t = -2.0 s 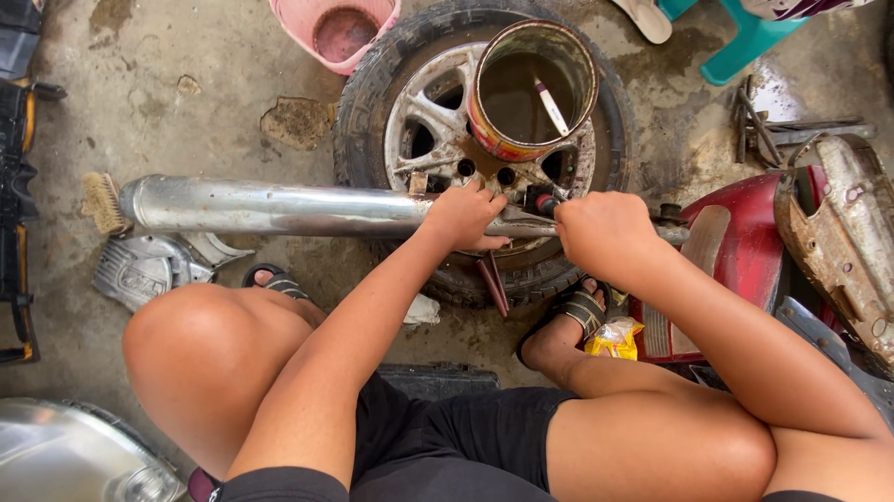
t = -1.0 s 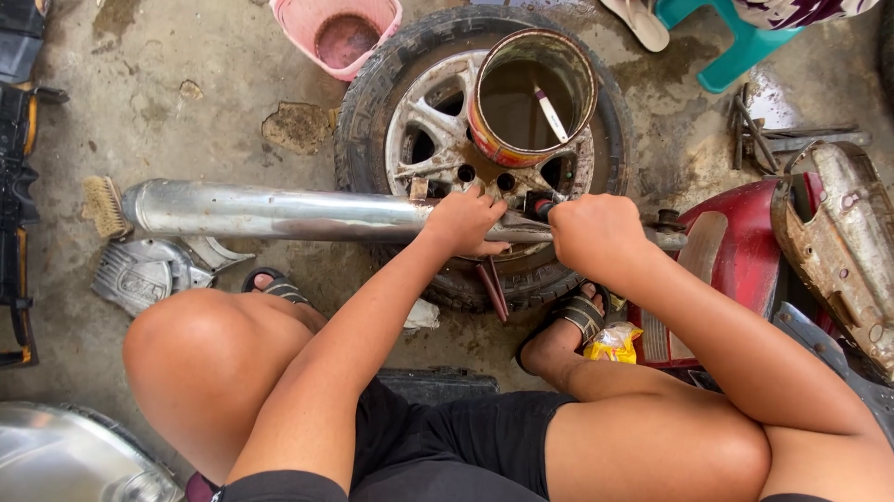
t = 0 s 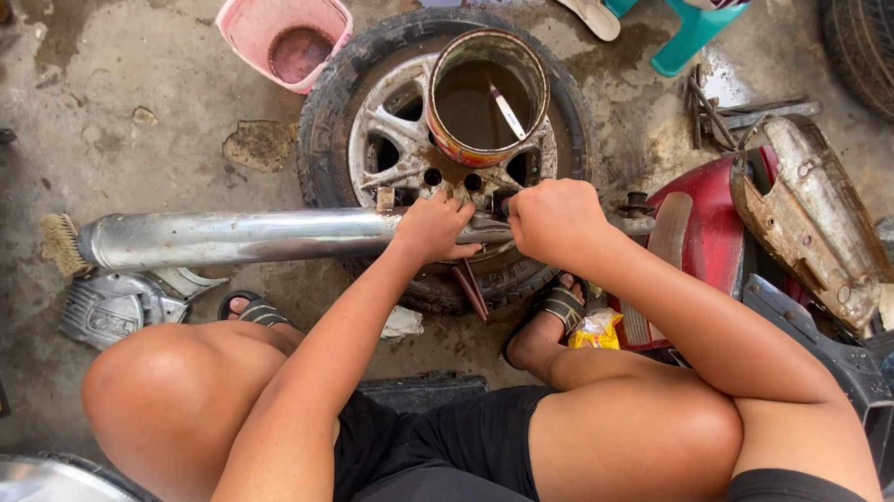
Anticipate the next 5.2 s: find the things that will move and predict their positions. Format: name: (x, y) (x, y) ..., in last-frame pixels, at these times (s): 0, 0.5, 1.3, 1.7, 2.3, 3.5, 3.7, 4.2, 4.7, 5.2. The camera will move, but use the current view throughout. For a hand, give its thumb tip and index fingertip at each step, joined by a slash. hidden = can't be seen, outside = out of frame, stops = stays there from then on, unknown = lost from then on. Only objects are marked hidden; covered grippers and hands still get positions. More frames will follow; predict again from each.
black detailing brush with red collar: (508, 206) (514, 190) (508, 215) (506, 234) (496, 237) (487, 240) (489, 249) (493, 249) (487, 254) (482, 248)
right hand: (519, 213)/(536, 232) (507, 160)/(499, 196) (489, 208)/(534, 240) (486, 227)/(530, 258) (484, 242)/(515, 265) (462, 249)/(511, 260) (463, 273)/(516, 264) (467, 269)/(522, 267) (461, 278)/(516, 271) (455, 268)/(510, 263)

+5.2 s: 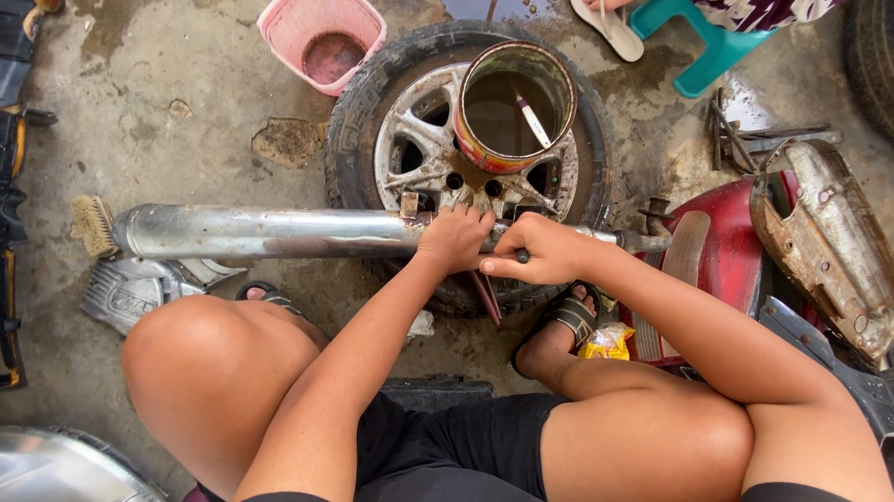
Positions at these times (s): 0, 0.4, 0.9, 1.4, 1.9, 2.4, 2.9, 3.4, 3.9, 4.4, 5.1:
black detailing brush with red collar: (507, 248) (508, 248) (523, 230) (524, 216) (522, 230) (516, 228) (532, 219) (530, 225) (544, 205) (593, 193) (546, 238)
right hand: (479, 266)/(534, 264) (485, 266)/(534, 263) (499, 214)/(499, 233) (510, 213)/(542, 235) (491, 245)/(538, 240) (486, 241)/(534, 241) (511, 211)/(533, 243) (515, 222)/(511, 245) (578, 183)/(613, 216) (650, 167)/(672, 199) (566, 227)/(595, 256)

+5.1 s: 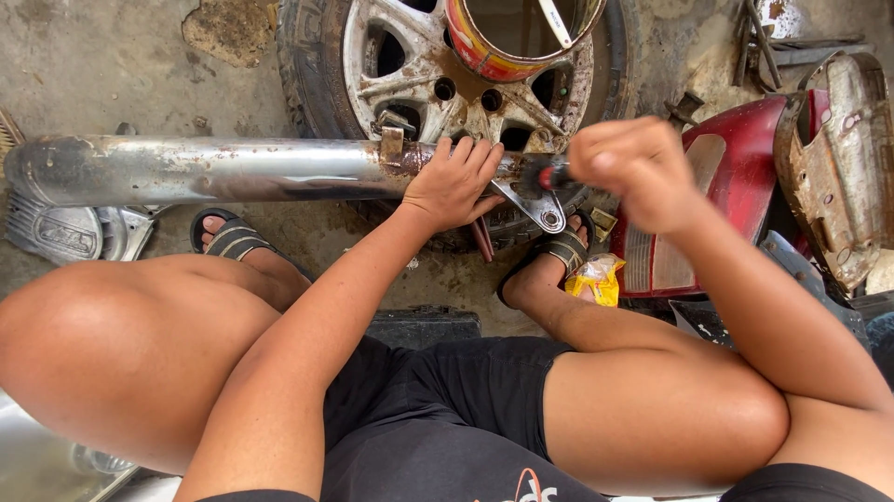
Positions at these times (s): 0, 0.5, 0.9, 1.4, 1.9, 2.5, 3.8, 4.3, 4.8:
black detailing brush with red collar: (566, 173) (574, 174) (579, 169) (552, 192) (545, 166) (554, 187) (563, 168) (567, 170) (567, 158)
right hand: (594, 160)/(624, 197) (557, 175)/(589, 203) (574, 178)/(611, 202) (533, 206)/(566, 230) (562, 157)/(589, 184) (547, 180)/(592, 199) (581, 133)/(613, 161) (600, 117)/(633, 141) (606, 129)/(618, 152)

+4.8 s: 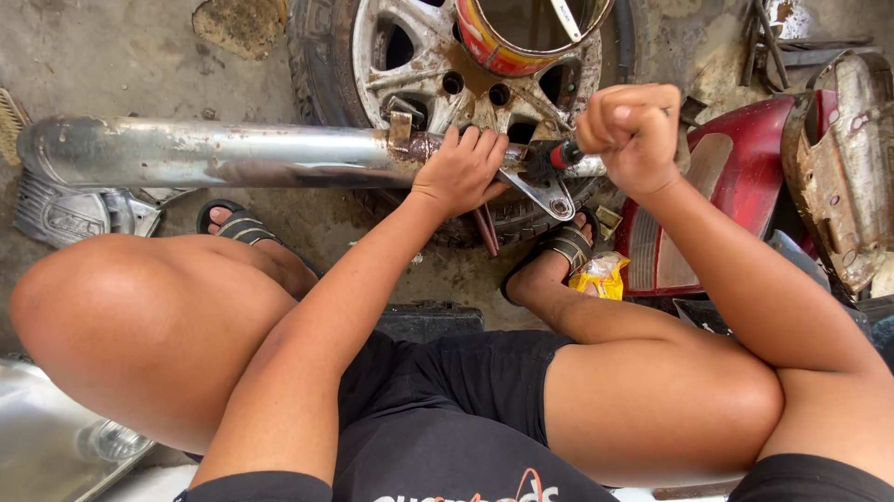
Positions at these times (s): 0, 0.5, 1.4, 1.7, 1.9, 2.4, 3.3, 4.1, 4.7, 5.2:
black detailing brush with red collar: (574, 151) (574, 160) (605, 223) (581, 232) (583, 224) (640, 228) (599, 238) (576, 215) (576, 214) (582, 233)
left hand: (509, 185)/(503, 135) (508, 182)/(504, 134) (507, 184)/(513, 133) (498, 184)/(516, 143) (499, 184)/(517, 148) (497, 193)/(519, 144) stops
right hand: (615, 122)/(626, 145) (597, 136)/(620, 158) (622, 266)/(627, 251) (597, 275)/(590, 251) (607, 262)/(599, 235) (656, 254)/(653, 233) (608, 265)/(600, 242) (587, 236)/(573, 212) (587, 234)/(577, 210) (598, 253)/(585, 232)

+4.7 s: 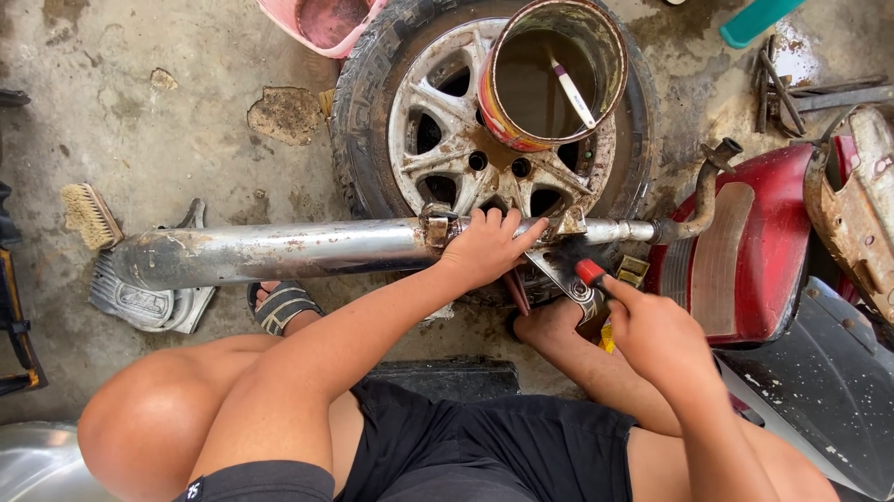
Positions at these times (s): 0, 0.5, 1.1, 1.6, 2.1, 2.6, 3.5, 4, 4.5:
black detailing brush with red collar: (605, 284) (612, 303) (609, 298) (614, 306) (605, 293) (602, 290) (607, 298) (610, 304) (618, 298)
right hand: (617, 305)/(605, 279) (631, 324)/(616, 301) (625, 317)/(610, 295) (630, 325)/(618, 303) (618, 315)/(605, 289) (612, 311)/(606, 290) (617, 315)/(607, 292) (625, 321)/(611, 302) (647, 344)/(637, 298)

